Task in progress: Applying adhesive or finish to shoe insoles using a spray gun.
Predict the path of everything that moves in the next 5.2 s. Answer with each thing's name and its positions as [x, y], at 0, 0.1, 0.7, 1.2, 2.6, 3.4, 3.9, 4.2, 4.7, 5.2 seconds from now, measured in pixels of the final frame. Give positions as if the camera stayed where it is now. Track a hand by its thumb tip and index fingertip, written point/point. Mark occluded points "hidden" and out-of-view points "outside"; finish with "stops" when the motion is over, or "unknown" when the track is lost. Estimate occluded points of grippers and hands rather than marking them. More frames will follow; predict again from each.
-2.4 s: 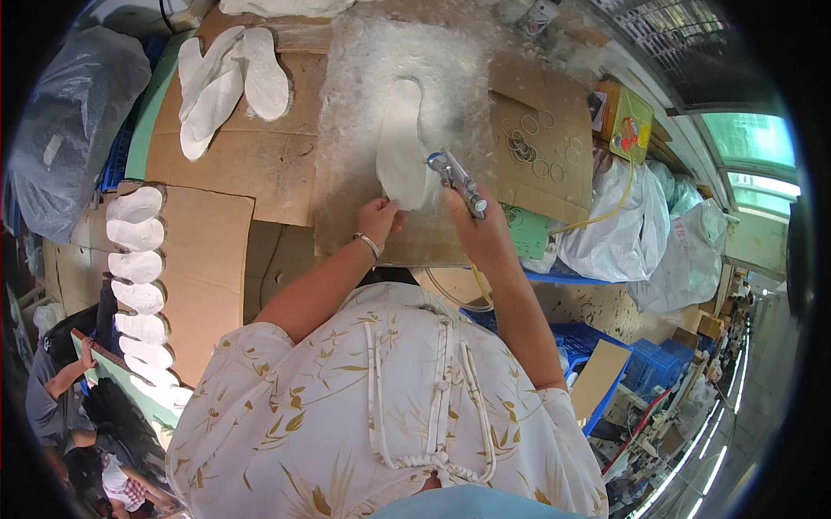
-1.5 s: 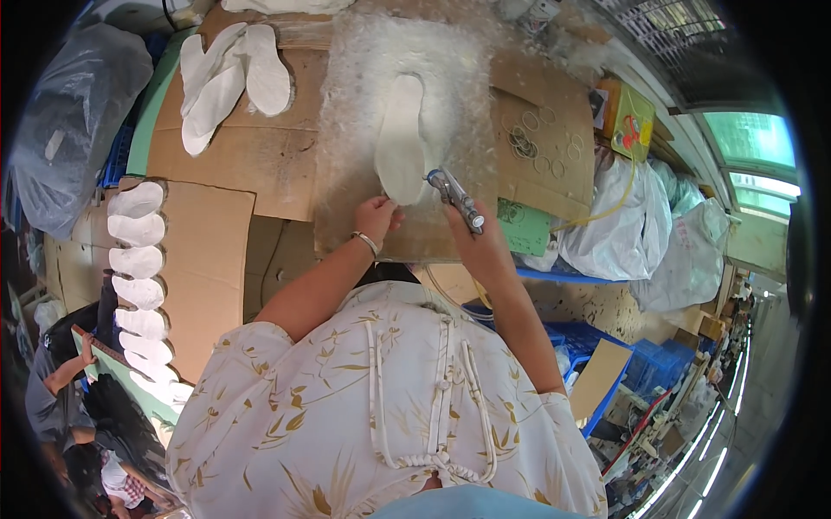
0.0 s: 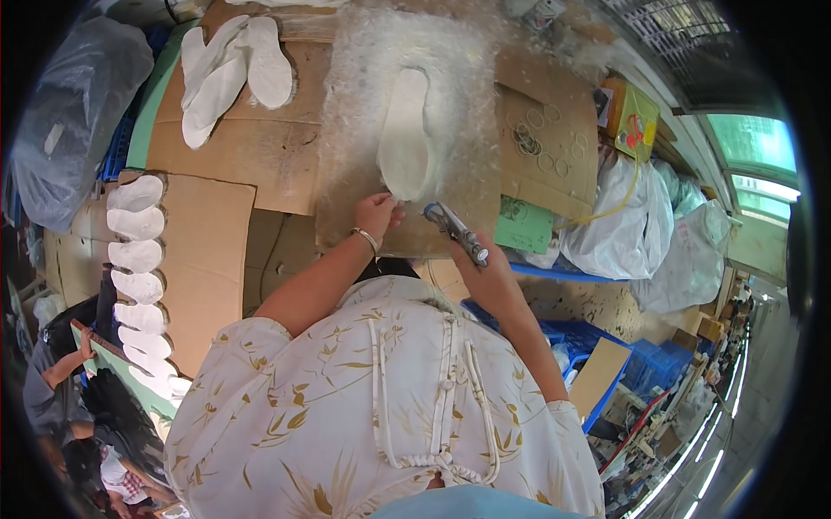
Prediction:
metal spray gun: [456, 231] [461, 228] [475, 187] [514, 214] [374, 242] [417, 230] [430, 222] [448, 218] [458, 222] [476, 242]
white insole: [405, 136] [406, 135] [408, 133] [370, 93] [153, 410] [185, 382] [184, 384] [184, 384] hidden hidden
white insole: [269, 64] [269, 64] [269, 64] [269, 64] [269, 64] [269, 64] [269, 64] [269, 64] [297, 30] [416, 57]
left hand: [393, 198]/[397, 198] [394, 197]/[397, 198] [397, 195]/[400, 196] [370, 113]/[372, 109] [172, 408]/[170, 405] [237, 385]/[241, 377] [244, 240]/[243, 235] [268, 114]/[272, 121] [299, 34]/[297, 37] [396, 91]/[397, 94]
right hand: [455, 249]/[464, 248] [459, 245]/[468, 244] [472, 207]/[479, 203] [513, 233]/[503, 232] [381, 253]/[389, 258] [421, 243]/[422, 245] [437, 245]/[440, 248] [447, 238]/[451, 246] [452, 238]/[455, 240] [467, 258]/[469, 256]

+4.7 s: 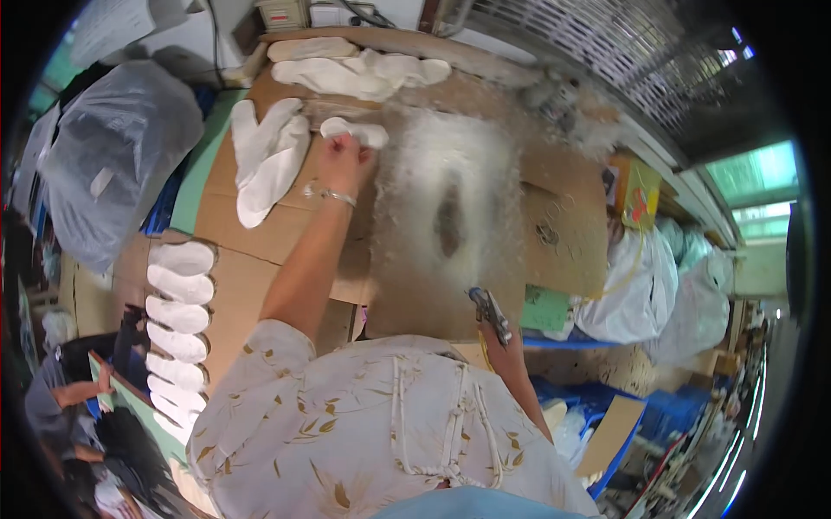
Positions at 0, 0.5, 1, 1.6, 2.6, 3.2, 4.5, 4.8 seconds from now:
metal spray gun: [491, 314] [506, 330] [541, 315] [518, 251] [509, 245] [508, 256] [497, 290] [495, 300]
white insole: [353, 132] [460, 171] [448, 230] stops
left hand: [356, 137]/[353, 139] [442, 202]/[443, 205] [435, 283]/[434, 282] stops
right hand: [487, 328]/[488, 329] [499, 344]/[500, 342] [532, 331]/[528, 329] [512, 267]/[513, 271] [504, 259]/[505, 263] [502, 272]/[505, 277] [498, 303]/[503, 308] [496, 314]/[500, 317]

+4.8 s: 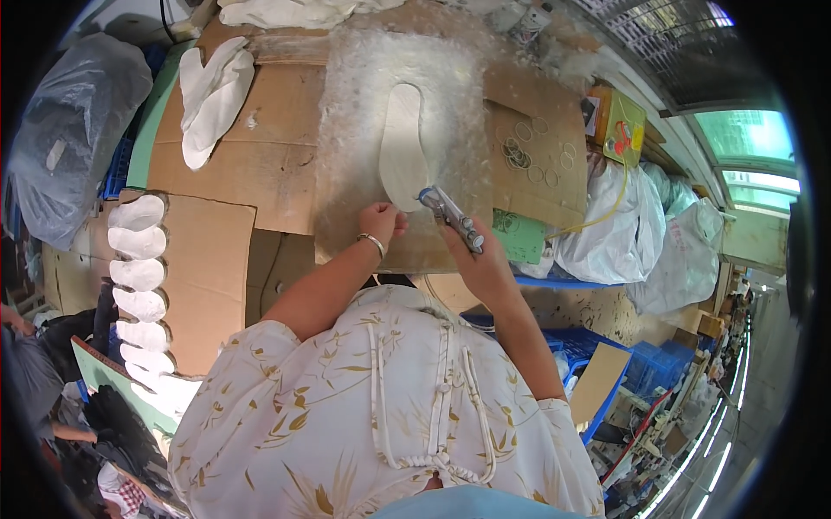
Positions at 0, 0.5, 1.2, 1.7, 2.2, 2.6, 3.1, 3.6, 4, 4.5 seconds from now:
metal spray gun: [451, 215] [453, 231] [461, 243] [512, 234] [502, 236] [423, 216] [391, 223] [388, 228] [406, 212] [441, 223]
white insole: [403, 148] [403, 150] [403, 151] [402, 148] [261, 208] [123, 374] [130, 406] [187, 390] [182, 377] [182, 377]
left hand: [396, 206]/[397, 210] [394, 207]/[396, 209] [393, 206]/[394, 207] [394, 200]/[395, 200] [263, 213]/[266, 211] [138, 377]/[135, 373] [146, 408]/[144, 406] [234, 384]/[233, 380] [244, 317]/[245, 314] [211, 137]/[209, 141]
right hand: [451, 231]/[458, 236] [454, 249]/[461, 250] [459, 263]/[467, 263] [508, 256]/[505, 252] [509, 246]/[499, 241] [437, 228]/[431, 228] [402, 235]/[404, 237] [398, 239]/[399, 240] [414, 228]/[413, 230] [438, 238]/[434, 243]

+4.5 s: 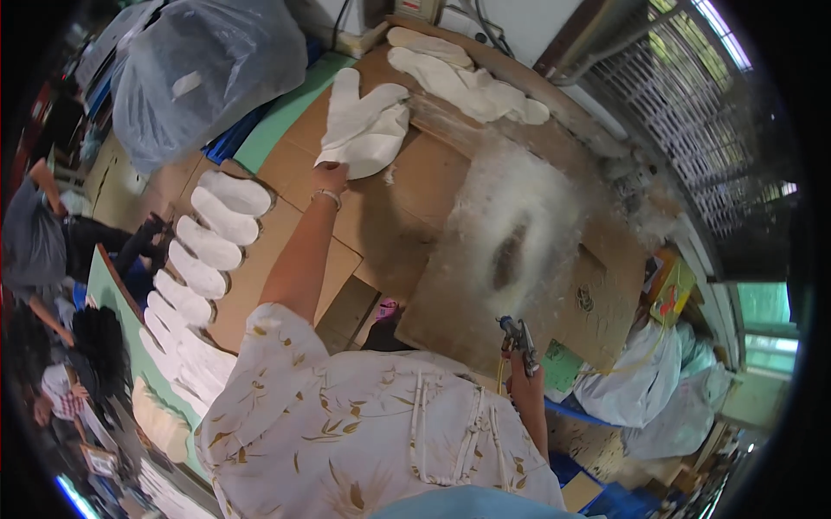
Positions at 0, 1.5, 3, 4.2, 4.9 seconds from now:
metal spray gun: [519, 341] [570, 382] [570, 287] [544, 322] [544, 339]
white insole: [362, 148] [507, 262] stops
left hand: [340, 166]/[334, 168] [479, 305]/[476, 306] stops
right hand: [514, 353]/[507, 354] [561, 395]/[556, 391] [559, 297]/[557, 304] [539, 334]/[539, 341] [534, 351]/[535, 357]

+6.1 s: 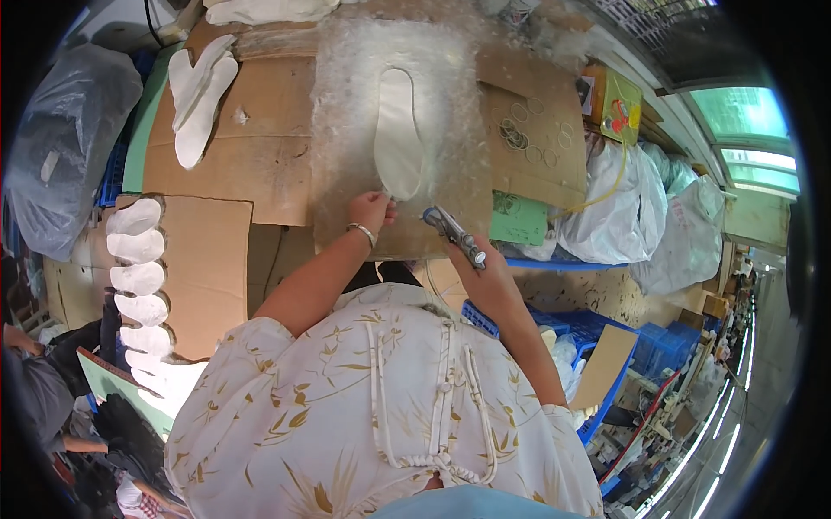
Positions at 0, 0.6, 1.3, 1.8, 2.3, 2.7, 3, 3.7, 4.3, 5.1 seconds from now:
metal spray gun: [453, 234] [472, 205] [502, 204] [422, 186] [410, 192] [407, 191] [415, 188] [445, 206] [480, 238] [524, 202]
white insole: [399, 135] [400, 135] [291, 104] [119, 339] [184, 370] [191, 357] [191, 357] [191, 357] hidden hidden
white insole: [201, 77] [201, 77] [201, 77] [201, 77] [201, 77] [201, 77] [201, 77] [204, 79] [361, 16] [403, 135]
left hand: [386, 194]/[389, 197] [390, 194]/[391, 197] [268, 132]/[270, 128] [124, 363]/[125, 360] [203, 377]/[203, 378] [252, 362]/[256, 359] [224, 285]/[218, 284] [179, 97]/[181, 95] [344, 40]/[340, 39] [391, 190]/[392, 196]
right hand: [454, 251]/[465, 252] [468, 225]/[476, 223] [511, 212]/[501, 211] [436, 193]/[433, 199] [423, 199]/[424, 205] [421, 198]/[423, 205] [427, 197]/[429, 204] [445, 221]/[443, 225] [476, 252]/[476, 254] [516, 220]/[511, 219]

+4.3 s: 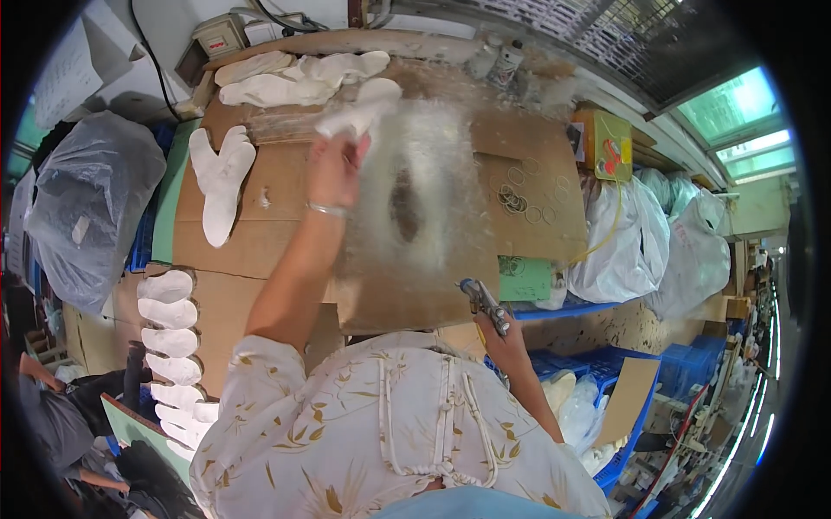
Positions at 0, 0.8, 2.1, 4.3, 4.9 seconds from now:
metal spray gun: [486, 305] [521, 270] [472, 212] [468, 278] [473, 296]
white insole: [361, 112] [411, 212] stops
left hand: [349, 138]/[345, 137] [405, 265]/[406, 270] [412, 270]/[415, 275] stops
right hand: [483, 318]/[484, 320] [514, 288]/[511, 287] [465, 225]/[472, 230] [469, 291]/[480, 293] [470, 311]/[481, 310]

